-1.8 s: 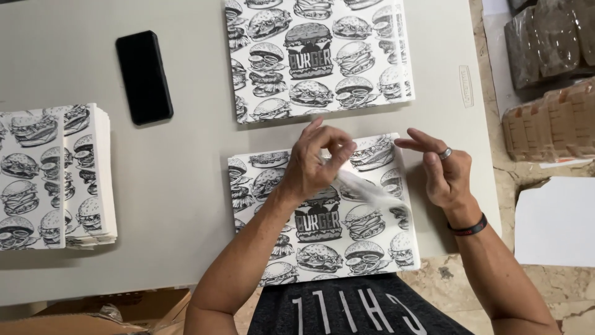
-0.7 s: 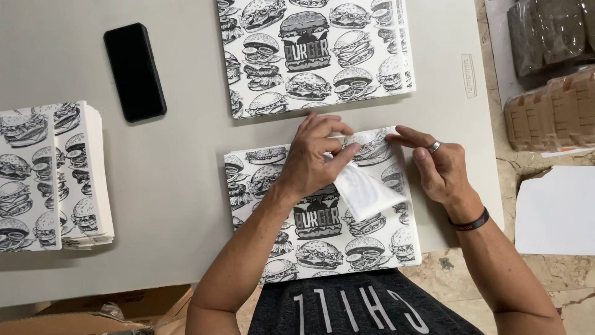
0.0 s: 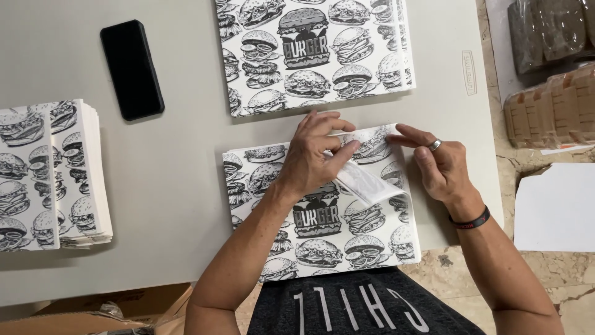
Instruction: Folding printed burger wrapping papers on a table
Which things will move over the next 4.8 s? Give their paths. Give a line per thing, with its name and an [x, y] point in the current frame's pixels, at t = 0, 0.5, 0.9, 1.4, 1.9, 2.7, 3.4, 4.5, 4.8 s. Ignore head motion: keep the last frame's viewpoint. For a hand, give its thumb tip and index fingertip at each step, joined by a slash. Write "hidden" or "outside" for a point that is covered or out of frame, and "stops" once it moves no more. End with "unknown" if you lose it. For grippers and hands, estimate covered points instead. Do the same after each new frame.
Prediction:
right hand: [421, 147]/[399, 127] [436, 141]/[411, 120] [419, 150]/[396, 128] [425, 140]/[403, 118] [420, 155]/[395, 128] [419, 150]/[398, 126] [429, 142]/[406, 119] [433, 141]/[411, 118] [434, 138]/[410, 116]

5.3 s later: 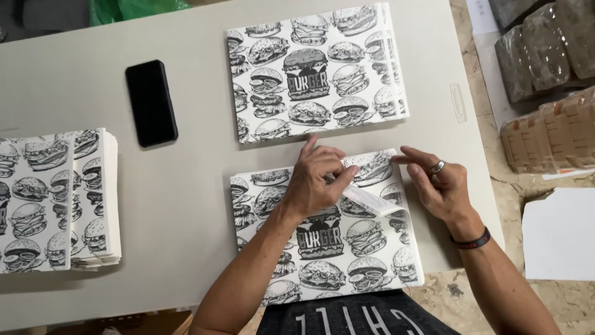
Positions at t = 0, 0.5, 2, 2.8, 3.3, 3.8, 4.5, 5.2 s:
left hand: [357, 168]/[340, 186] [364, 174]/[339, 183] [362, 169]/[355, 151] [362, 169]/[356, 163] [357, 165]/[343, 187] [363, 178]/[344, 183] [363, 175]/[344, 183] [363, 174]/[348, 177]
right hand: [412, 165]/[402, 147] [398, 167]/[382, 153] unknown

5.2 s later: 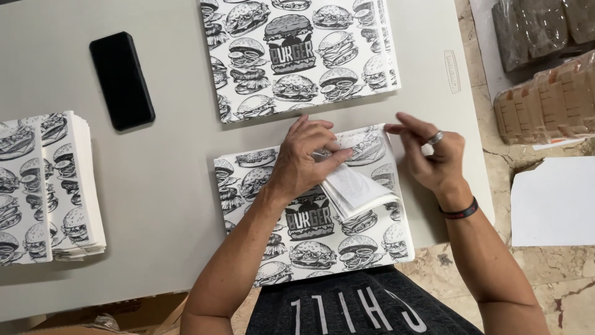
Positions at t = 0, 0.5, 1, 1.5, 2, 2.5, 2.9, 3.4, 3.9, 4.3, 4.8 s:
right hand: [402, 132]/[394, 116] [400, 135]/[394, 119] [394, 138]/[385, 120] [386, 138]/[374, 122] [404, 131]/[394, 116] [386, 139]/[372, 123] [402, 134]/[391, 120] [395, 132]/[381, 118] [381, 140]/[366, 125] [382, 148]/[370, 133] [377, 143]/[363, 127]

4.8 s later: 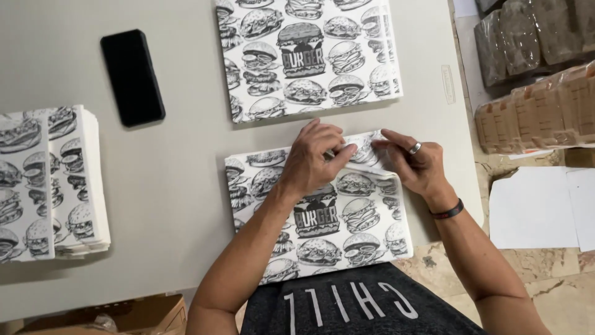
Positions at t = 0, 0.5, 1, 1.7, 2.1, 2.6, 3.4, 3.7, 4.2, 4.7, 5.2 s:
left hand: [354, 151]/[335, 160] [357, 151]/[352, 141] [359, 150]/[340, 163] [357, 146]/[339, 161] [360, 147]/[346, 142] [354, 148]/[334, 162] [354, 144]/[338, 157] [351, 145]/[336, 161] [356, 140]/[345, 146] [357, 145]/[338, 162] [356, 148]/[337, 162]
right hand: [385, 145]/[373, 130] [404, 140]/[397, 124] [389, 143]/[379, 129] [389, 144]/[379, 127] [406, 140]/[400, 125] [399, 145]/[391, 129] [404, 139]/[397, 123] [395, 141]/[386, 125] [409, 138]/[401, 123] [394, 143]/[381, 128] [388, 150]/[387, 148]

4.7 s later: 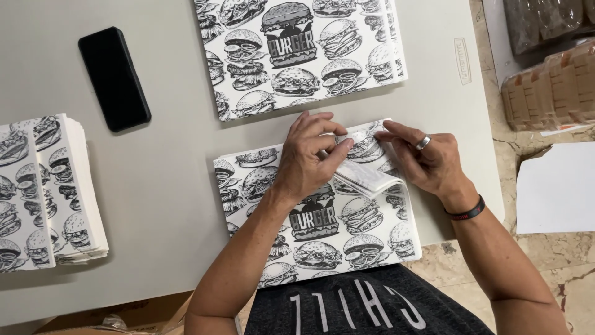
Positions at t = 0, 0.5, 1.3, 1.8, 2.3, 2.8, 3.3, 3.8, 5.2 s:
left hand: [352, 142]/[333, 162] [351, 144]/[332, 161] [355, 152]/[358, 138] [353, 151]/[360, 147] [348, 161]/[347, 160] [352, 148]/[334, 160] [350, 150]/[332, 167] [353, 154]/[340, 156] [355, 147]/[333, 163]
right hand: [394, 138]/[378, 122] [389, 145]/[388, 143] [387, 146]/[394, 151] [382, 148]/[392, 153] [386, 144]/[391, 149] [392, 163]/[390, 168] [402, 139]/[387, 123] [401, 141]/[387, 127] [384, 147]/[370, 132]

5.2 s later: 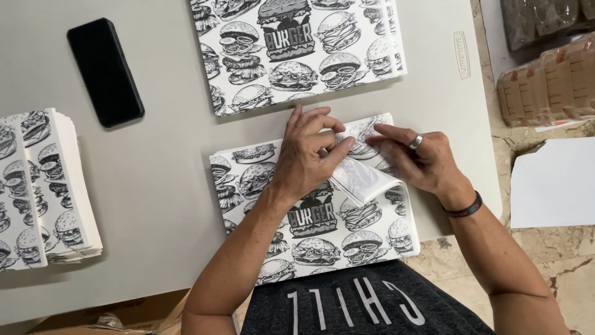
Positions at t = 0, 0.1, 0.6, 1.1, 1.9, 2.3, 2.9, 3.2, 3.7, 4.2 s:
right hand: [384, 142]/[370, 127] [395, 135]/[387, 117] [392, 131]/[381, 111] [399, 125]/[391, 111] [396, 130]/[386, 112] [391, 134]/[378, 117] [392, 133]/[381, 115] [397, 132]/[391, 113] [387, 137]/[374, 117] [390, 135]/[380, 114]

